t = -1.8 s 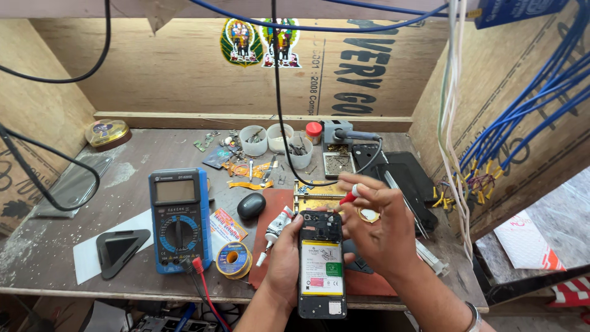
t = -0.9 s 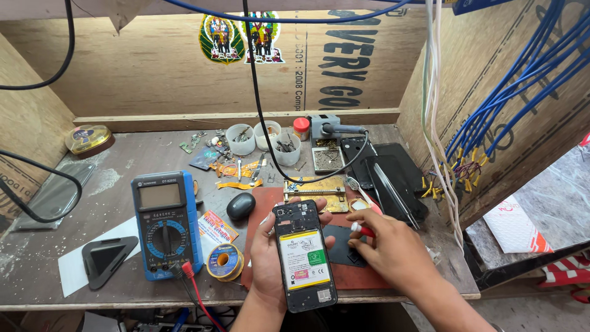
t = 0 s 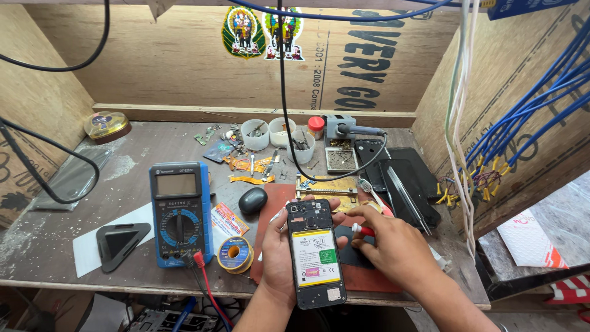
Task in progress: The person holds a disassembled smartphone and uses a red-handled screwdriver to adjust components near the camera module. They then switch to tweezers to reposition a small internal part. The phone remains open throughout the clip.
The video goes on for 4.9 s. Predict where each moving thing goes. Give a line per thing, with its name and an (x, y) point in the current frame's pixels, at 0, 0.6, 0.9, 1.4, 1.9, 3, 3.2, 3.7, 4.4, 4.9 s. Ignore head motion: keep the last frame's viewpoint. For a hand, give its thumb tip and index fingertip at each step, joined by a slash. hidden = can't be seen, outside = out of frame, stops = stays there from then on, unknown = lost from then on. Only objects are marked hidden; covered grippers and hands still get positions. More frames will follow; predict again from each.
opened black smartphone with exposed battery: (316, 255) (313, 235) (314, 236) (321, 241) stops
red-handled screwdriver: (367, 231) (383, 225) (391, 215) (346, 209) (334, 205) (344, 183) (340, 185) (335, 186) (332, 184) (331, 190)
left hand: (282, 209)/(313, 197) (283, 204)/(320, 191) (289, 214)/(326, 192) (299, 217)/(320, 198) (298, 216)/(321, 192) (298, 210)/(330, 197) (297, 213)/(324, 198) (296, 212)/(326, 201) (297, 212)/(321, 198) (299, 215)/(322, 192)
right hand: (357, 242)/(353, 210) (360, 230)/(378, 200) (367, 220)/(392, 193) (323, 217)/(345, 192) (311, 212)/(331, 191) (340, 188)/(361, 159) (334, 192)/(351, 158) (328, 193)/(341, 164) (325, 191)/(337, 163) (316, 194)/(330, 169)

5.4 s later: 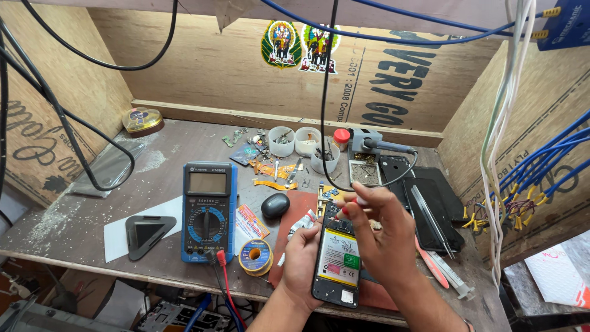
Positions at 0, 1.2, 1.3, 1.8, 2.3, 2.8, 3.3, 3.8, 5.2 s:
opened black smartphone with exposed battery: (338, 256) (339, 259) (339, 259) (340, 261) (337, 255) (318, 246) (320, 246) (322, 246) (340, 258)
red-handled screwdriver: (348, 208) (346, 215) (347, 216) (347, 208) (430, 220) (375, 241) (371, 234) (374, 235) (394, 204)
left hand: (318, 225)/(353, 216) (321, 223)/(352, 220) (322, 223)/(353, 218) (321, 222)/(347, 211) (313, 223)/(352, 211) (290, 220)/(308, 190) (291, 221)/(306, 189) (293, 220)/(314, 192) (320, 224)/(357, 208)
right hand: (349, 208)/(358, 185) (335, 226)/(356, 192) (335, 223)/(357, 190) (331, 224)/(355, 184) (413, 226)/(459, 199) (366, 250)/(390, 217) (361, 243)/(380, 213) (366, 245)/(388, 213) (382, 211)/(418, 185)

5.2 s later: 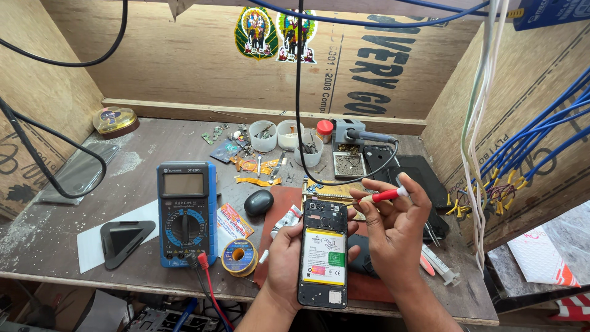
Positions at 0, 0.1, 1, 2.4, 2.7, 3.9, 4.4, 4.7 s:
opened black smartphone with exposed battery: (324, 255) (324, 255) (325, 257) (327, 260) (327, 261) (304, 246) (313, 249) (324, 252)
red-handled screwdriver: (376, 197) (376, 198) (365, 198) (370, 202) (373, 203) (362, 236) (404, 228) (392, 217)
left hand: (302, 222)/(339, 203) (302, 221)/(340, 204) (306, 223)/(341, 205) (308, 226)/(343, 208) (308, 225)/(343, 208) (273, 222)/(293, 188) (285, 221)/(321, 196) (297, 220)/(338, 202)
right hand: (365, 205)/(399, 177) (364, 206)/(399, 177) (368, 197)/(381, 177) (376, 197)/(390, 180) (378, 197)/(394, 184) (357, 248)/(378, 211) (395, 237)/(436, 207) (384, 227)/(430, 195)

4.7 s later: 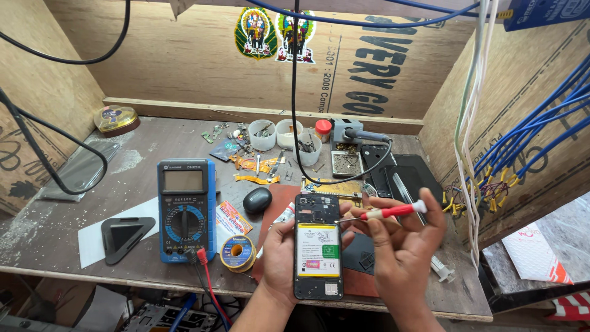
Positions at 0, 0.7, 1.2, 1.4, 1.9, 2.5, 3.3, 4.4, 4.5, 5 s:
opened black smartphone with exposed battery: (318, 247) (320, 249) (320, 249) (319, 250) (318, 249) (318, 249) (319, 249) (319, 250) (321, 250) (299, 240)
red-handled screwdriver: (384, 213) (362, 210) (354, 209) (360, 210) (376, 214) (375, 213) (355, 213) (364, 211) (358, 211) (380, 230)
left hand: (292, 216)/(333, 199) (297, 219)/(333, 207) (298, 218)/(332, 210) (296, 218)/(332, 206) (295, 217)/(339, 201) (295, 217)/(339, 202) (296, 217)/(336, 202) (300, 218)/(339, 205) (300, 218)/(337, 204) (270, 216)/(296, 186)
right hand: (376, 222)/(421, 191) (355, 221)/(391, 188) (345, 220)/(378, 187) (352, 220)/(388, 187) (368, 225)/(406, 193) (368, 225)/(405, 192) (350, 224)/(369, 194) (363, 214)/(380, 202) (360, 218)/(374, 198) (375, 235)/(409, 204)

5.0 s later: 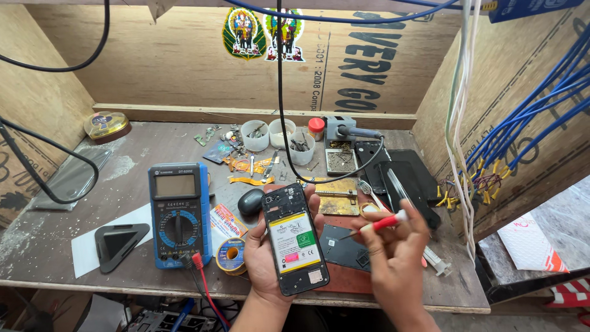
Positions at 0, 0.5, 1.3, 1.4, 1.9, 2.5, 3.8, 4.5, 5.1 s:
opened black smartphone with exposed battery: (295, 240) (297, 240) (299, 241) (300, 241) (316, 245) (319, 247) stops
red-handled screwdriver: (376, 226) (357, 230) (360, 231) (362, 231) (384, 210) (344, 209) (344, 211) (328, 210) (327, 197)
left hand: (264, 217)/(290, 185) (268, 214)/(296, 186) (272, 218)/(302, 189) (271, 218)/(302, 189) (291, 215)/(330, 197) (294, 217)/(329, 209) stops
right hand: (371, 231)/(404, 199) (350, 242)/(369, 209) (354, 241)/(374, 209) (356, 240)/(377, 208) (375, 218)/(421, 190) (337, 219)/(369, 187) (338, 222)/(367, 189) (326, 220)/(340, 188) (323, 209)/(334, 181)

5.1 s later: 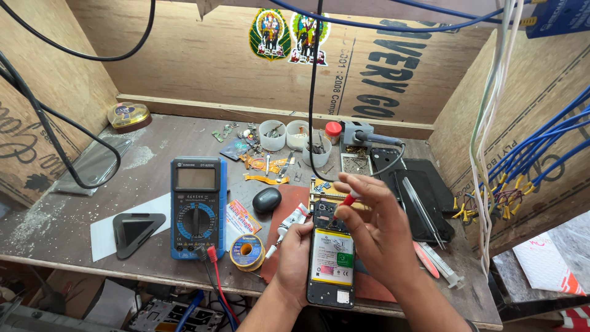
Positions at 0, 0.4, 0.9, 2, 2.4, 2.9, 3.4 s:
opened black smartphone with exposed battery: (332, 255) (332, 256) (332, 255) (309, 242) (312, 243) (327, 249) (334, 260)
red-handled screwdriver: (346, 203) (348, 208) (346, 210) (373, 238) (374, 240) (420, 222) (387, 203)
left hand: (311, 222)/(344, 218) (312, 223)/(344, 218) (311, 223)/(342, 217) (279, 221)/(306, 189) (282, 219)/(309, 189) (303, 217)/(343, 201) (315, 222)/(359, 211)
right hand: (341, 214)/(354, 187) (341, 212)/(351, 189) (339, 214)/(350, 190) (374, 243)/(384, 217) (376, 245)/(386, 219) (431, 228)/(459, 202) (393, 209)/(420, 184)

